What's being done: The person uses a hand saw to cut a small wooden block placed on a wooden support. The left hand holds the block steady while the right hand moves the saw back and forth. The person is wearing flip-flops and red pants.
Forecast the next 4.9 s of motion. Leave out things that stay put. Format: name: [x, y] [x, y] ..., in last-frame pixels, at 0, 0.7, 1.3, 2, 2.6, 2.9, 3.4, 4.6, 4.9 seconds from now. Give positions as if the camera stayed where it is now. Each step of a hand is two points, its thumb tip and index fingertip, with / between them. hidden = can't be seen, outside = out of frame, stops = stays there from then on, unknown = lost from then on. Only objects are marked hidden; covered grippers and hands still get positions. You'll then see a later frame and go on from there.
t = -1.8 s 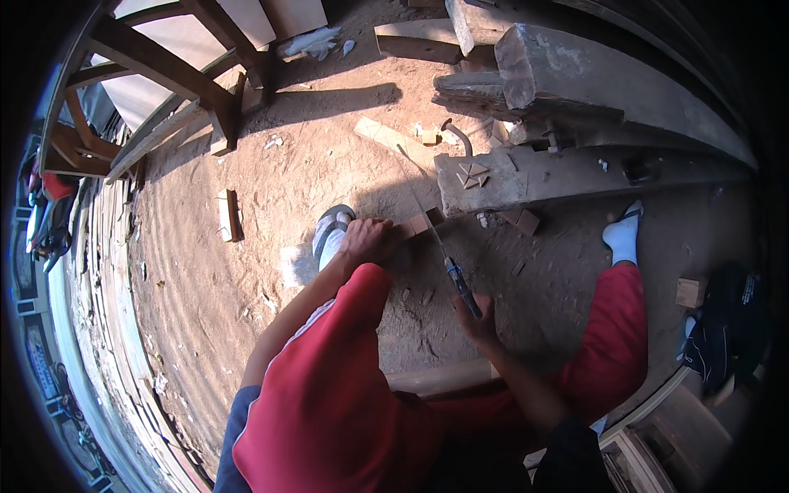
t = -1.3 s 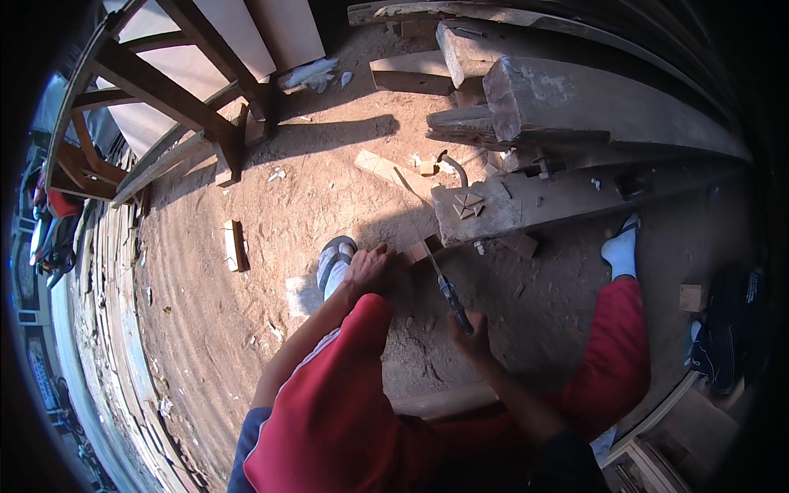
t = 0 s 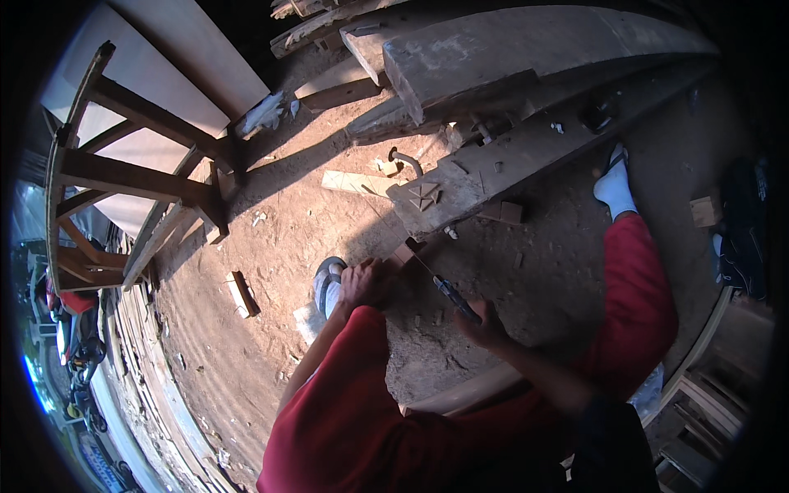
hand saw with black and blue handle: [429, 270] [440, 278] [448, 286] [460, 305] [482, 297] [473, 292] [471, 285] [447, 269] [437, 264]
small reddish-brown wooden block: [397, 259] [398, 260] [401, 257] [401, 256] [400, 247] [380, 246] [393, 254] [404, 255] [405, 255]
left hand: [394, 277]/[382, 266] [394, 277]/[382, 268] [396, 277]/[385, 265] [393, 273]/[382, 264] [392, 272]/[381, 259] [386, 259]/[371, 257] [392, 259]/[376, 267] [397, 273]/[392, 271] [397, 271]/[393, 268]
right hand: [457, 310]/[469, 323] [469, 316]/[481, 325] [474, 326]/[484, 337] [492, 350]/[502, 358] [525, 349]/[535, 357] [523, 342]/[537, 350] [510, 329]/[524, 339] [473, 306]/[486, 317] [462, 301]/[476, 313]

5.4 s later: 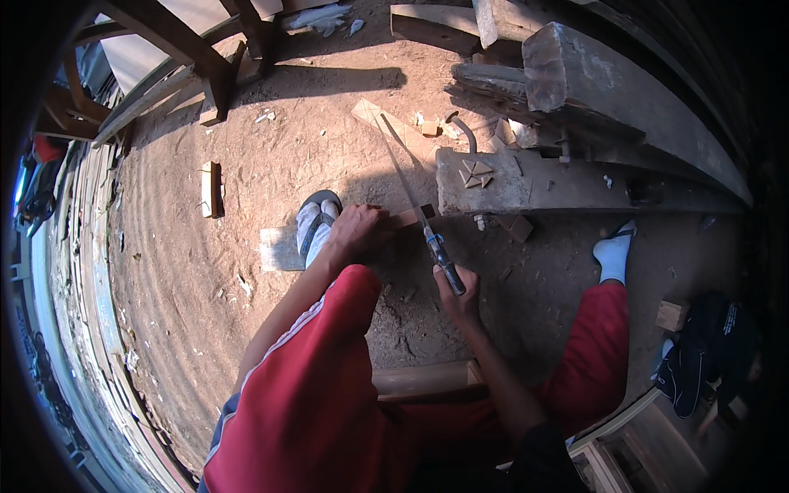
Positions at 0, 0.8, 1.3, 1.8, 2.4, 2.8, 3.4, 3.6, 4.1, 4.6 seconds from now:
hand saw with black and blue handle: [425, 224] [440, 264] [443, 268] [443, 271] [452, 294] [449, 292] [453, 295] [442, 268] [441, 274] [448, 282]
left hand: [391, 226]/[384, 223] [389, 230]/[387, 225] [387, 231]/[385, 224] [390, 234]/[386, 223] [394, 238]/[385, 226] [392, 234]/[386, 225] [386, 227]/[384, 227] [387, 228]/[384, 226] [388, 228]/[382, 226] [391, 226]/[381, 199]
right hand: [441, 267]/[447, 282] [451, 315]/[459, 334] [453, 320]/[462, 335] [456, 321]/[463, 338] [462, 344]/[469, 355] [457, 338]/[464, 352] [463, 342]/[471, 357] [457, 324]/[464, 340] [440, 334]/[453, 341] [457, 332]/[466, 351]

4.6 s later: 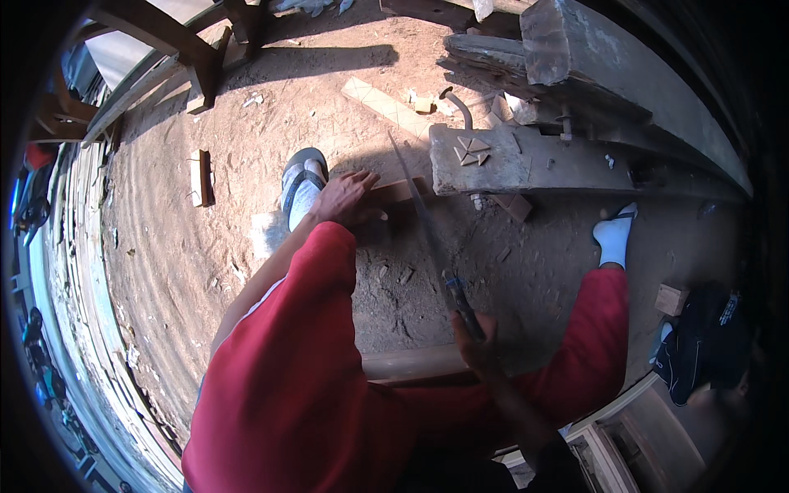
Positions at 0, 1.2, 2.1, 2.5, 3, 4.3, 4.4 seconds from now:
hand saw with black and blue handle: [443, 264] [435, 245] [435, 242] [434, 246] [438, 258] [425, 240] [435, 253]
left hand: [383, 206]/[372, 180] [374, 187]/[370, 187] [378, 192]/[365, 188] [373, 190]/[367, 190] [364, 195]/[362, 193] [363, 199]/[353, 183] [368, 199]/[356, 185]
right hand: [453, 315]/[463, 335] [443, 302]/[450, 318] [448, 296]/[454, 314] [447, 299]/[457, 316] [446, 307]/[455, 324] [438, 299]/[442, 315] [442, 306]/[446, 321]

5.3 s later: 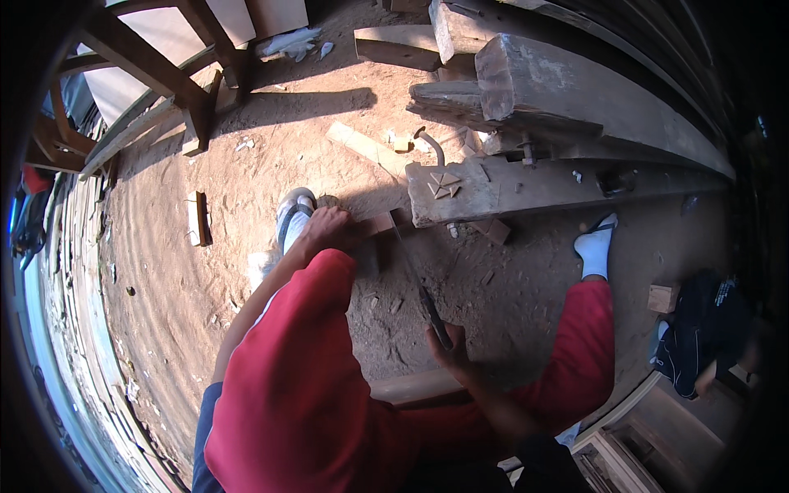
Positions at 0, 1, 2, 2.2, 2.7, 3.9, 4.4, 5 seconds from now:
hand saw with black and blue handle: [417, 276] [416, 284] [415, 280] [404, 263] [416, 270] [422, 287] stops
right hand: [426, 324]/[435, 339] [428, 332]/[434, 345] [426, 329]/[431, 342] [417, 317]/[423, 331] [429, 321]/[436, 337] [432, 332]/[440, 347] [439, 339]/[448, 352] [445, 332]/[451, 346]

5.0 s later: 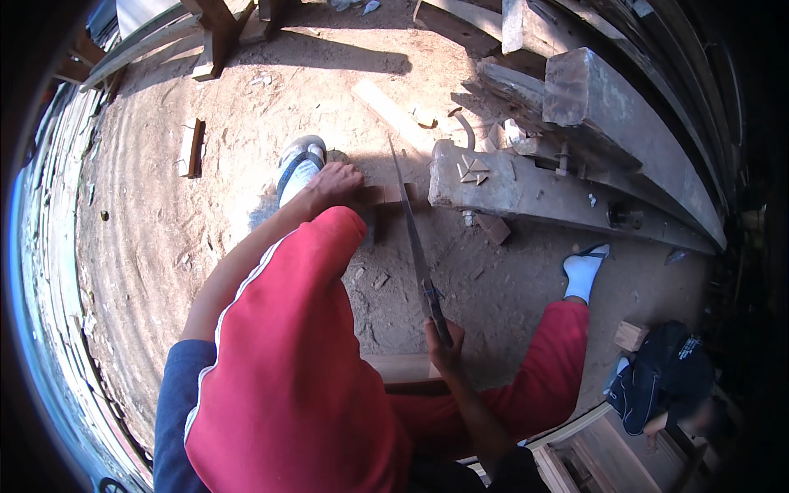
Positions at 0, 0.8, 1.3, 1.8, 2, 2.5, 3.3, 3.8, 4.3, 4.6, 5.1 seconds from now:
hand saw with black and blue handle: [422, 269] [423, 233] [411, 204] [411, 218] [411, 211] [407, 202] [409, 229] [412, 211] [407, 226] [406, 220] [412, 240]
right hand: [430, 319]/[433, 336] [427, 286]/[433, 303] [415, 249]/[421, 268] [413, 266]/[420, 287] [414, 261]/[420, 281] [403, 251]/[413, 268] [406, 277]/[415, 297] [409, 252]/[414, 264] [394, 275]/[407, 289] [398, 274]/[411, 288] [405, 299]/[417, 307]

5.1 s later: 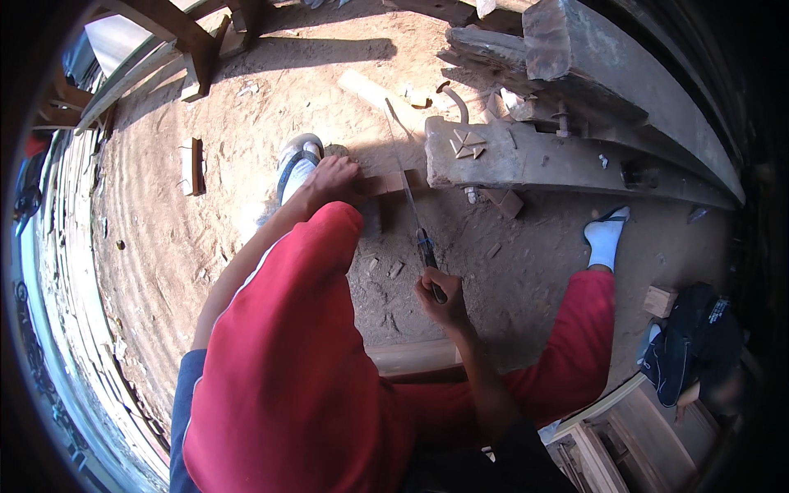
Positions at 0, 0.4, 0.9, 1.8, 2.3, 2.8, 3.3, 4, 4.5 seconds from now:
hand saw with black and blue handle: [418, 224] [416, 213] [412, 210] [423, 207] [414, 217] [409, 216] [415, 230] [410, 213] [413, 213]
right hand: [418, 286]/[432, 292] [415, 274]/[430, 280] [415, 263]/[425, 276] [436, 247]/[440, 268] [425, 262]/[432, 286] [415, 262]/[423, 286] [419, 276]/[424, 298] [418, 263]/[426, 288] [417, 262]/[426, 286]

